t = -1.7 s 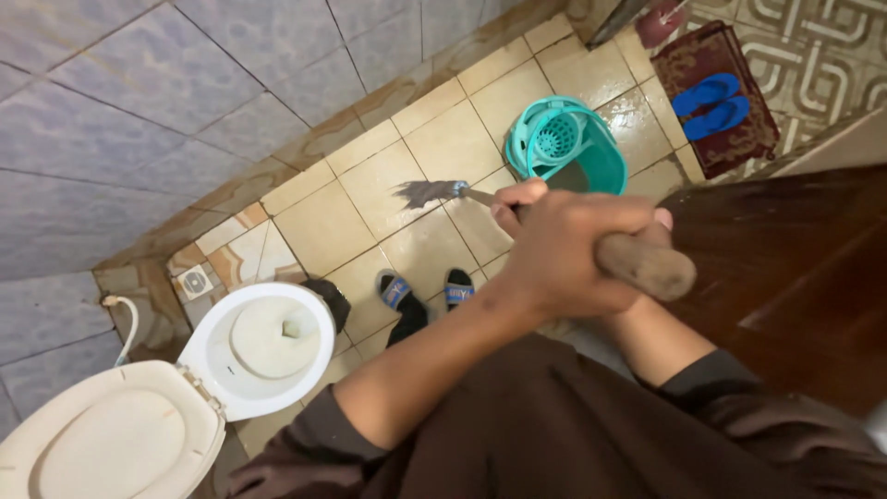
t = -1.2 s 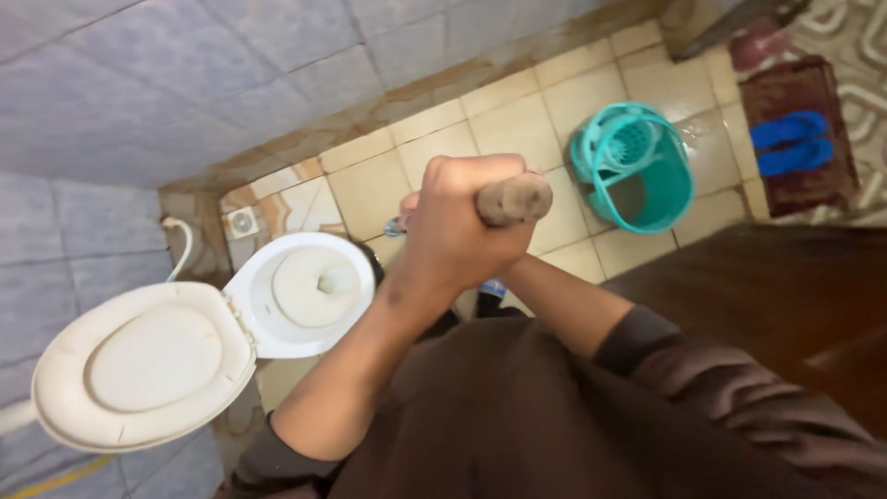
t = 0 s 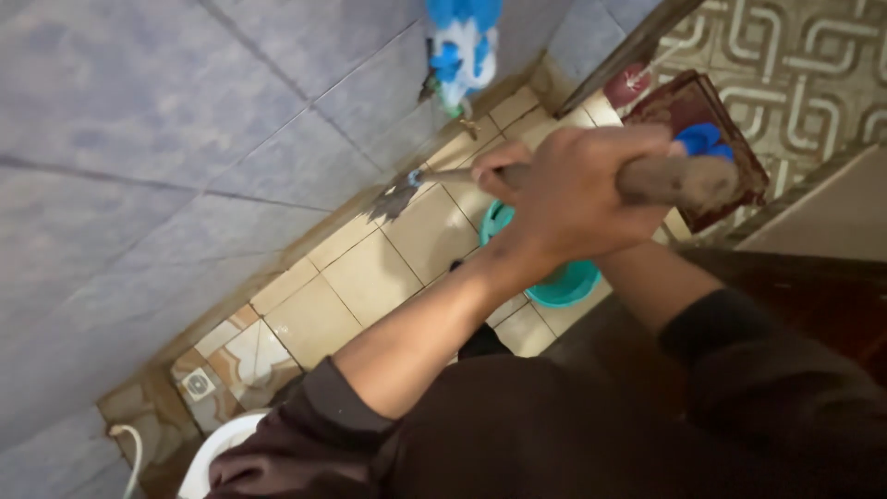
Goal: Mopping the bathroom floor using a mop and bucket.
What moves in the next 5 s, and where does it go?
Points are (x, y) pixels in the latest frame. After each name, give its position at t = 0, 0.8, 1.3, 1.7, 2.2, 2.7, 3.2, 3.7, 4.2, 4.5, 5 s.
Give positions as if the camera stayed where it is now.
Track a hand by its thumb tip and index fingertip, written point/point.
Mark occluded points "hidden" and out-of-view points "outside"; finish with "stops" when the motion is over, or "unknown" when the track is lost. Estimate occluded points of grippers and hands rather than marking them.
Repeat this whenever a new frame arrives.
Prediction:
wooden-handled string mop: (510, 176) (599, 167) (345, 337) (26, 479) outside outside (70, 454) (182, 412) (144, 469) (193, 468) (479, 280)
left hand: (661, 194)/(665, 172) (688, 260)/(671, 255) (343, 334)/(302, 361) outside outside outside (36, 447)/(24, 430) (215, 478)/(202, 448) outside (210, 484)/(195, 471) (615, 297)/(608, 293)
right hand: (453, 194)/(458, 186) (566, 158)/(578, 164) (346, 267)/(349, 250) (69, 418)/(77, 432) outside outside (111, 436)/(116, 433) (193, 391)/(210, 385) (194, 409)/(200, 409) (216, 438)/(219, 438) (451, 262)/(463, 260)

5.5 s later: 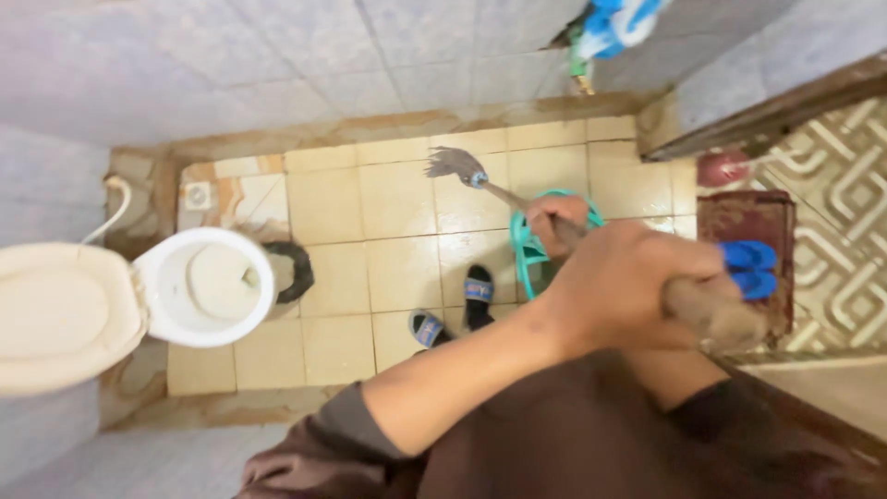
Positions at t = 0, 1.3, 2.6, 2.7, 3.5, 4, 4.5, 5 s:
wooden-handled string mop: (565, 231) (481, 247) (336, 206) (348, 163) (254, 384) (294, 235) (306, 292) (290, 354)
left hand: (707, 321)/(708, 296) (498, 261)/(469, 279) (375, 116)/(355, 119) (333, 159)/(321, 163) (270, 346)/(279, 370) (325, 201)/(305, 205) (297, 274)/(289, 290) (291, 317)/(295, 339)
right hand: (518, 212)/(525, 218) (503, 196)/(499, 213) (353, 177)/(370, 184) (331, 130)/(328, 150) (268, 399)/(256, 394) (333, 250)/(337, 242) (262, 273)/(284, 278) (312, 338)/(311, 354)

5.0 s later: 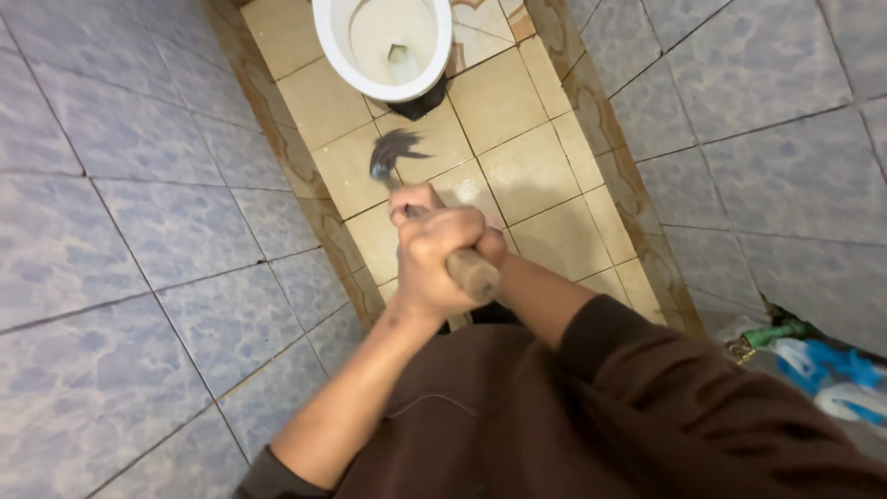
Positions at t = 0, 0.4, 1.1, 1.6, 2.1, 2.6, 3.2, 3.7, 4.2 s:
wooden-handled string mop: (416, 213) (557, 201) (426, 262) (304, 182) outside outside outside outside (250, 89)
left hand: (484, 231)/(466, 248) (711, 270)/(691, 253) (422, 284)/(412, 286) (289, 140)/(273, 177) outside outside outside outside (261, 34)/(256, 42)
right hand: (421, 209)/(402, 212) (569, 198)/(552, 209) (370, 225)/(383, 231) (294, 133)/(305, 166) outside/(213, 4) outside outside outside (302, 102)/(307, 104)

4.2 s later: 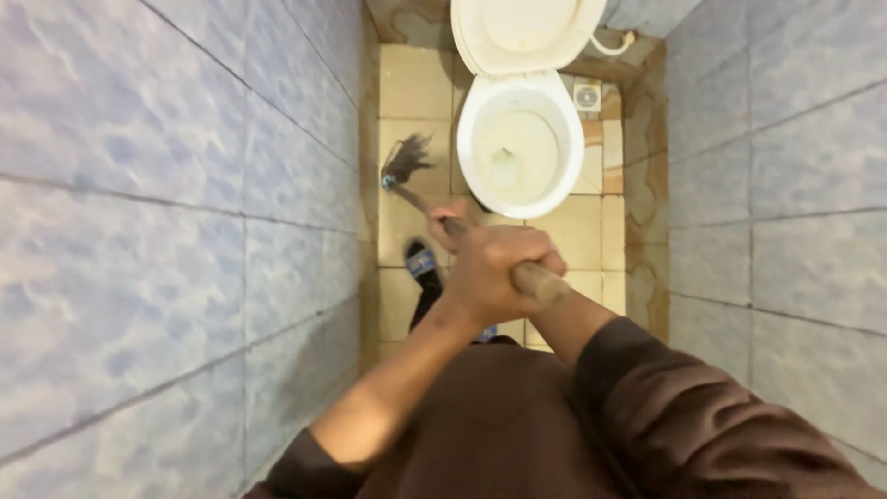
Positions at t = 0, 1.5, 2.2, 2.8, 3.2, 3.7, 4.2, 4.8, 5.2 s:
wooden-handled string mop: (453, 227) (614, 472) (606, 498) (592, 445) (541, 359) (499, 443) outside outside outside
left hand: (554, 271)/(544, 272) outside outside outside (683, 471)/(648, 474) outside outside outside outside
right hand: (458, 219)/(464, 225) (524, 397)/(530, 415) (560, 403)/(565, 407) (557, 415)/(559, 411) (510, 313)/(519, 318) (461, 402)/(472, 403) (535, 481)/(551, 466) (680, 469)/(695, 474) (594, 453)/(614, 454)

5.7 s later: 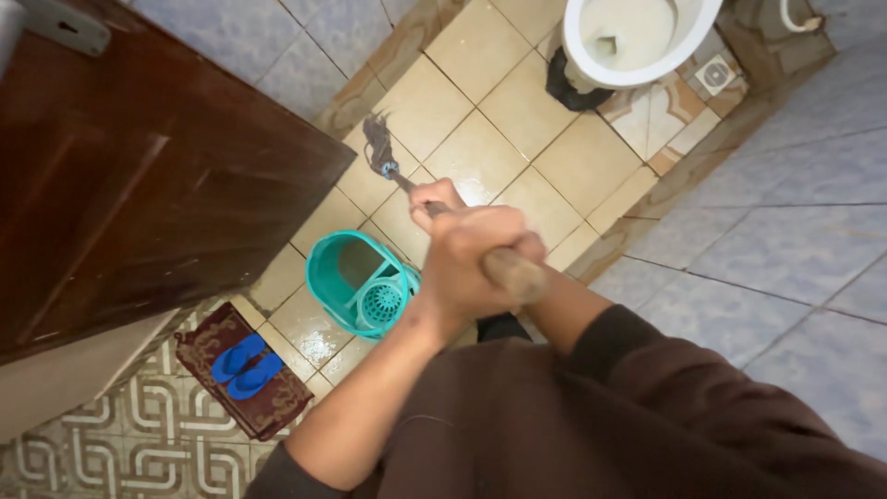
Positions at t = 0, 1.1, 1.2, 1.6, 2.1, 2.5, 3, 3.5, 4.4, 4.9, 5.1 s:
wooden-handled string mop: (438, 211) (359, 305) (352, 302) (467, 280) (539, 328) (356, 323) (291, 365) (431, 449) (141, 393) (201, 444) outside
left hand: (518, 243)/(506, 254) (357, 392)/(327, 400) (372, 377)/(339, 383) (544, 392)/(539, 379) (531, 451)/(518, 442) (339, 353)/(317, 345) (258, 398)/(233, 396) outside (103, 441)/(68, 424) outside outside
right hand: (431, 220)/(430, 226) (366, 261)/(367, 265) (347, 268)/(351, 265) (441, 243)/(450, 244) (542, 281)/(540, 289) (390, 281)/(392, 285) (291, 293)/(296, 304) (438, 391)/(436, 393) (216, 395)/(213, 390) (254, 378)/(257, 383) outside

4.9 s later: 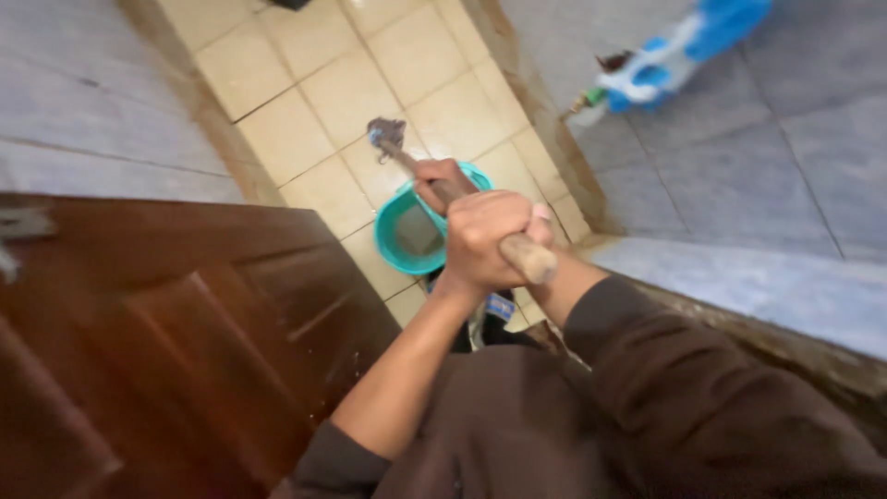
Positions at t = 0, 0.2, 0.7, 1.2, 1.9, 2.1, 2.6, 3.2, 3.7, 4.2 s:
wooden-handled string mop: (446, 193) (562, 210) (696, 315) (692, 378) (669, 350) (666, 322) (610, 257) (605, 314) (575, 370) (642, 418)
left hand: (542, 214)/(518, 233) (644, 275)/(610, 284) (849, 442)/(800, 437) (788, 388)/(739, 401) (763, 379)/(719, 400) (767, 365)/(719, 383) (701, 345)/(672, 356) (661, 387)/(639, 380) (633, 424)/(619, 425) outside
right hand: (420, 182)/(423, 174) (538, 211)/(533, 187) (642, 274)/(654, 272) (737, 330)/(694, 350) (617, 307)/(582, 301) (624, 273)/(588, 281) (540, 253)/(536, 238) (569, 269)/(545, 259) (461, 335)/(466, 334) (586, 373)/(593, 377)

